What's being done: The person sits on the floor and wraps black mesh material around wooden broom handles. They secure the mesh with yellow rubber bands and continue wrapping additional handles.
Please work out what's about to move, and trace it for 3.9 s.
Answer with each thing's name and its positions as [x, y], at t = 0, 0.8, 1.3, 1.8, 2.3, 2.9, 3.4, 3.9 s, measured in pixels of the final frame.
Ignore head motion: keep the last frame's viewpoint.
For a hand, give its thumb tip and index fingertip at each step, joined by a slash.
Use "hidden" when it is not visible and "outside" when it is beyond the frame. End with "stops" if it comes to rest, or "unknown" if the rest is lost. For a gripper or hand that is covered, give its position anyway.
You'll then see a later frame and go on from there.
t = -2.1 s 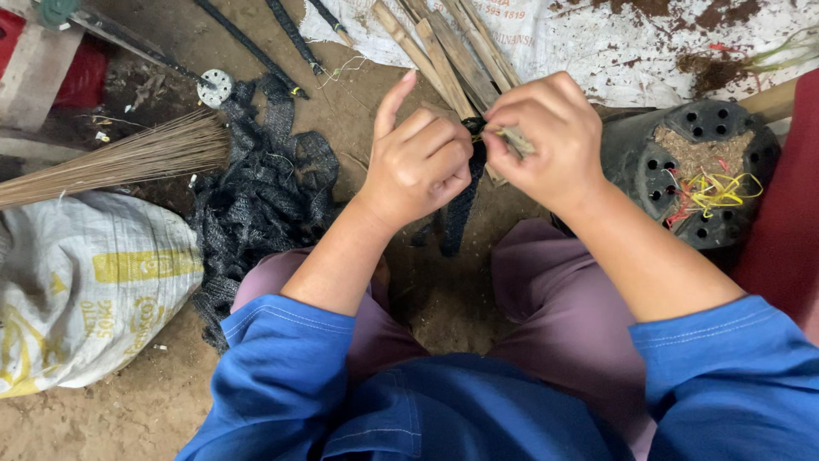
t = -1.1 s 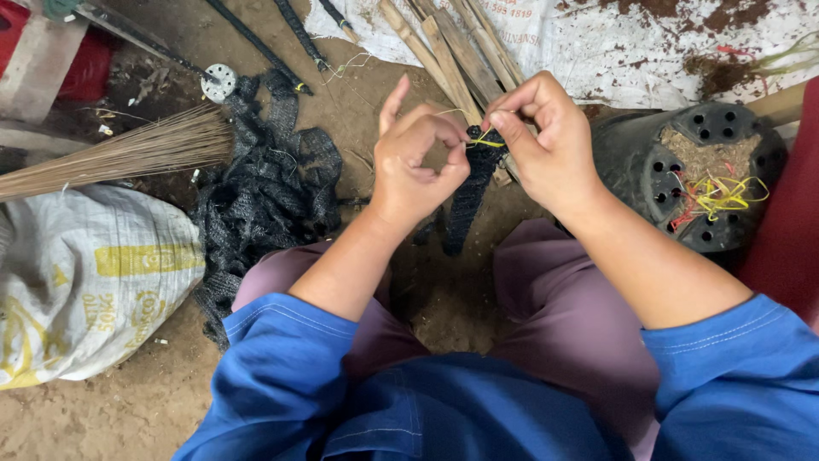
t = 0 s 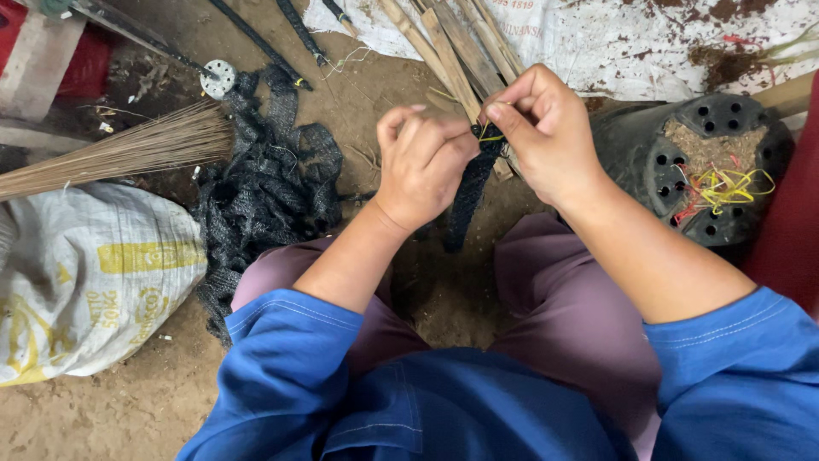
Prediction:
yellow tie band: [489, 136] [494, 133] [483, 134] [489, 140] [490, 158] [483, 136] [483, 120] [485, 119]
left hand: [470, 151]/[473, 148] [482, 156]/[485, 145] [476, 144]/[477, 137] [480, 150]/[479, 151] [480, 155]/[475, 155] [469, 146]/[465, 147] [459, 133]/[454, 124] [456, 143]/[477, 122]
right hand: [491, 108]/[502, 105] [498, 111]/[513, 111] [493, 133]/[505, 130] [495, 124]/[505, 114] [489, 154]/[489, 151] [502, 139]/[505, 134] [504, 122]/[508, 117] [503, 121]/[504, 115]

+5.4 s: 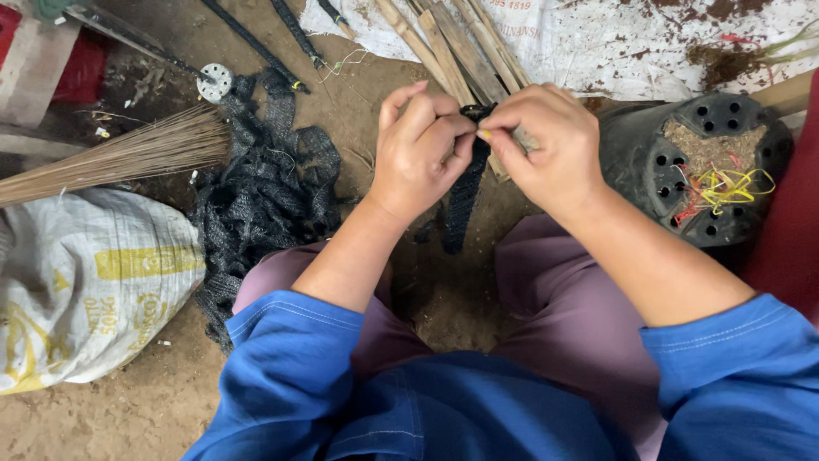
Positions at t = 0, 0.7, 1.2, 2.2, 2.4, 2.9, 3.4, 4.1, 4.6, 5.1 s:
wooden slat wrapped in black mesh: [476, 159] [479, 160] [482, 160] [482, 160] [483, 161] [483, 161] [481, 161] [480, 154] [476, 155] [474, 136]
yellow tie band: [482, 133] [476, 122] [488, 128] [478, 127] [481, 130] [480, 128] [475, 122] [480, 119] [486, 122] [475, 200]
left hand: [471, 131]/[468, 128] [473, 133]/[469, 127] [475, 135]/[472, 131] [471, 133]/[471, 134] [469, 134]/[470, 133] [474, 133]/[472, 136] [474, 127]/[474, 131] [464, 133]/[453, 126] [455, 132]/[447, 128] [428, 108]/[471, 151]
right hand: [486, 132]/[492, 126] [495, 132]/[495, 126] [497, 136]/[494, 125] [495, 140]/[499, 130] [496, 140]/[499, 131] [492, 139]/[494, 129] [490, 127]/[496, 124] [501, 130]/[511, 124] [491, 144]/[499, 96] [505, 202]/[507, 176]

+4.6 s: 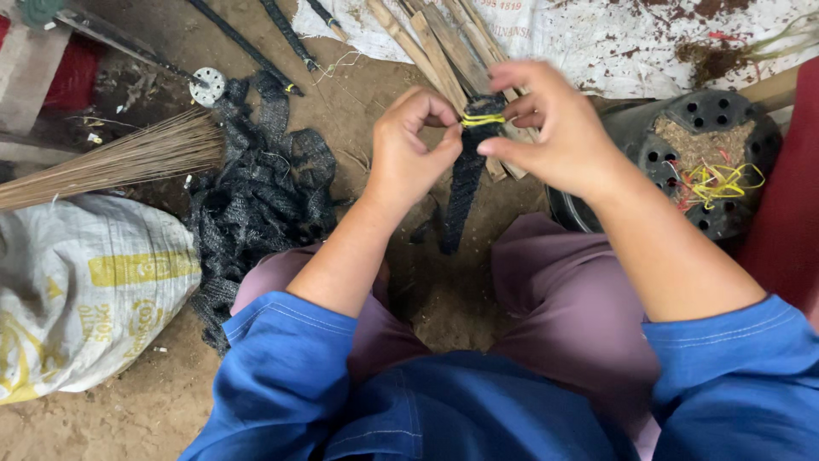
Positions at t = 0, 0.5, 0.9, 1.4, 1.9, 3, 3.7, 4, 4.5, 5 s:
wooden slat wrapped in black mesh: [473, 154] [473, 134] [406, 71] [382, 47] [374, 33] [365, 58] [371, 67] [369, 60] [352, 44] [340, 21]
yellow tie band: [482, 120] [473, 198] [475, 224] [473, 213] [471, 211] [469, 214] [471, 212] [463, 212] [429, 193] [423, 179]
left hand: [452, 131]/[444, 127] [425, 107]/[467, 150] [424, 110]/[406, 72] [360, 68]/[346, 39] [391, 70]/[375, 95] [279, 47]/[268, 52] [303, 55]/[289, 58] [403, 91]/[358, 8] [378, 70]/[386, 64] [389, 69]/[338, 71]
right hand: [489, 143]/[496, 95] [503, 200]/[506, 175] [459, 255]/[454, 192] [465, 196]/[456, 179] [469, 196]/[460, 178] [465, 198]/[460, 182] [467, 198]/[461, 179] [457, 194]/[454, 177] [415, 169]/[408, 146] [407, 157]/[413, 127]

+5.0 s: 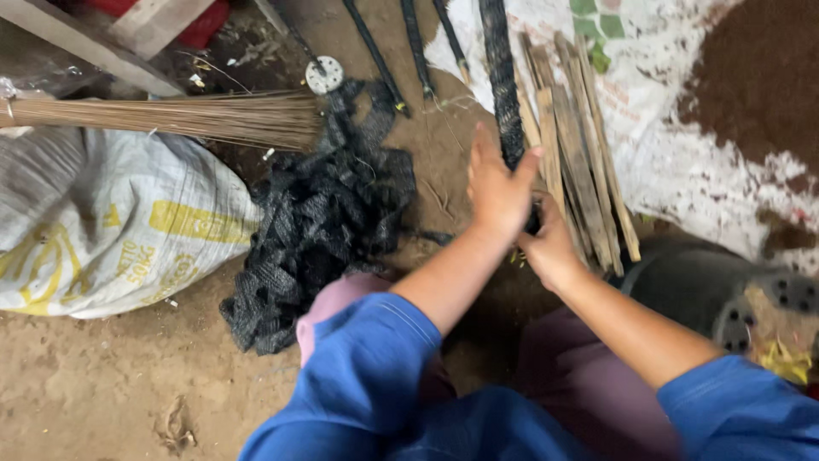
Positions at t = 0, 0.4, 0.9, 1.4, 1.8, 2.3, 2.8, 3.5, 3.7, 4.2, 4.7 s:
wooden slat wrapped in black mesh: [503, 83] [439, 51] [415, 66] [474, 48] [400, 78] [579, 209] [591, 202] [608, 187] [611, 162] [624, 126] [546, 145]
yellow tie band: [518, 256] hidden hidden hidden [399, 230] [543, 304] [547, 316] [554, 339] [546, 335] [523, 323] [493, 308]
long black mesh strip: hidden hidden hidden hidden hidden hidden hidden hidden [387, 188] [427, 167] [388, 228]
left hand: [537, 149]/[481, 127] [563, 174]/[555, 157] [536, 200]/[533, 177] [475, 105]/[450, 74] [407, 101]/[411, 87] [395, 240]/[382, 212] [269, 241]/[257, 232] unknown
right hand: [505, 225]/[519, 198] [449, 149]/[468, 129] [422, 149]/[440, 130] [434, 199]/[461, 177] [397, 174]/[403, 143] [568, 222]/[567, 224] [568, 259]/[566, 268] [572, 258]/[567, 258] [571, 254]/[565, 255] [561, 246]/[557, 246] [525, 236]/[521, 196]

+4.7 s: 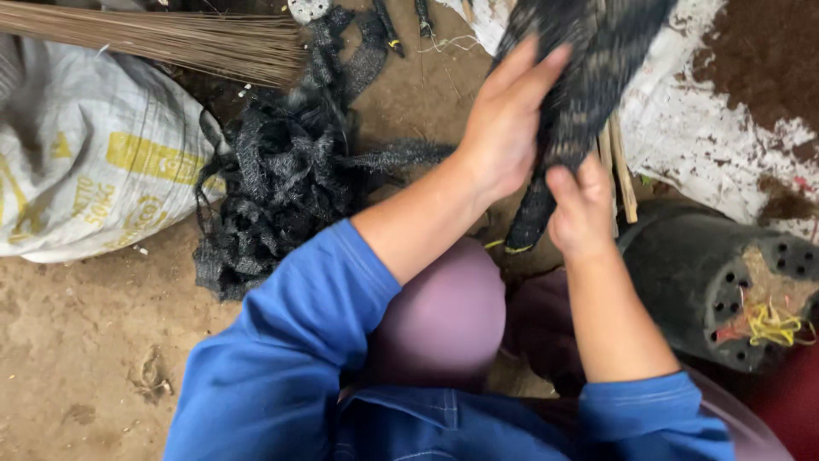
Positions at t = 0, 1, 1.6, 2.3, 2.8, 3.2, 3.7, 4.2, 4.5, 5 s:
wooden slat wrapped in black mesh: [595, 70] hidden hidden [770, 117] [674, 106] [682, 103] [717, 102] [622, 72] [604, 71] [639, 78]
yellow tie band: [512, 247] hidden hidden [677, 270] [594, 312] [592, 314] [548, 274] [533, 235] [542, 217] [546, 228]
long black mesh strip: [409, 154] [519, 157] [486, 153] [426, 146] [582, 147] [584, 149] [579, 146] [623, 159] [639, 171] [621, 178]
left hand: [557, 64]/[574, 41] [349, 219]/[335, 201] unknown

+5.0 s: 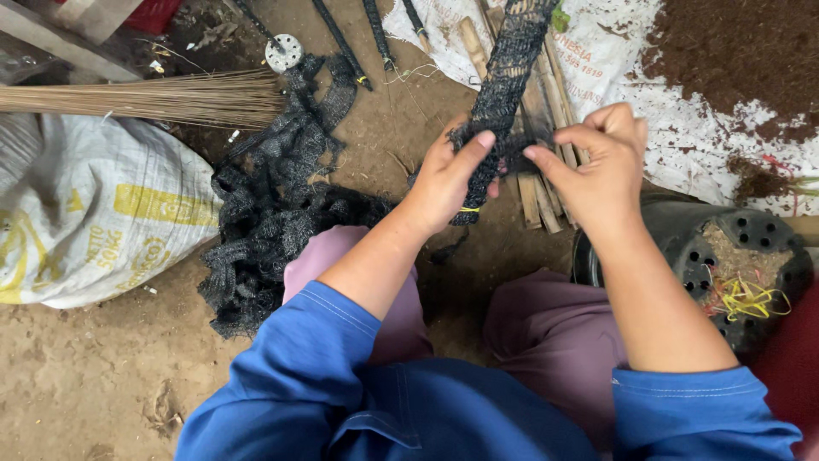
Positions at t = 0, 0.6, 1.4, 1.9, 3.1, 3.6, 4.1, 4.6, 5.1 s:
wooden slat wrapped in black mesh: [511, 64] [575, 88] [583, 94] [578, 89] [537, 75] [565, 81] [554, 88] [636, 135] [591, 82]
yellow tie band: [468, 210] [453, 226] [444, 226] [446, 231] hidden [423, 251] [444, 298] [462, 336] [455, 235]
long black mesh strip: [527, 154] [541, 176] [539, 197] [535, 200] [507, 177] [517, 188] [463, 152] [473, 146] [526, 201]
left hand: [490, 137]/[498, 137] [474, 130]/[510, 173] [480, 143]/[481, 147] [490, 151]/[488, 140] [462, 147]/[469, 155] [476, 169]/[482, 199] [464, 177]/[481, 254] [494, 233]/[505, 316] [502, 174]/[504, 158]
right hand: [534, 157]/[556, 139] [532, 157]/[554, 155] [533, 162]/[539, 152] [533, 160]/[532, 140] [518, 196]/[524, 196] [516, 173]/[521, 166] [509, 197]/[500, 164] [524, 242]/[504, 219] [520, 160]/[528, 143]

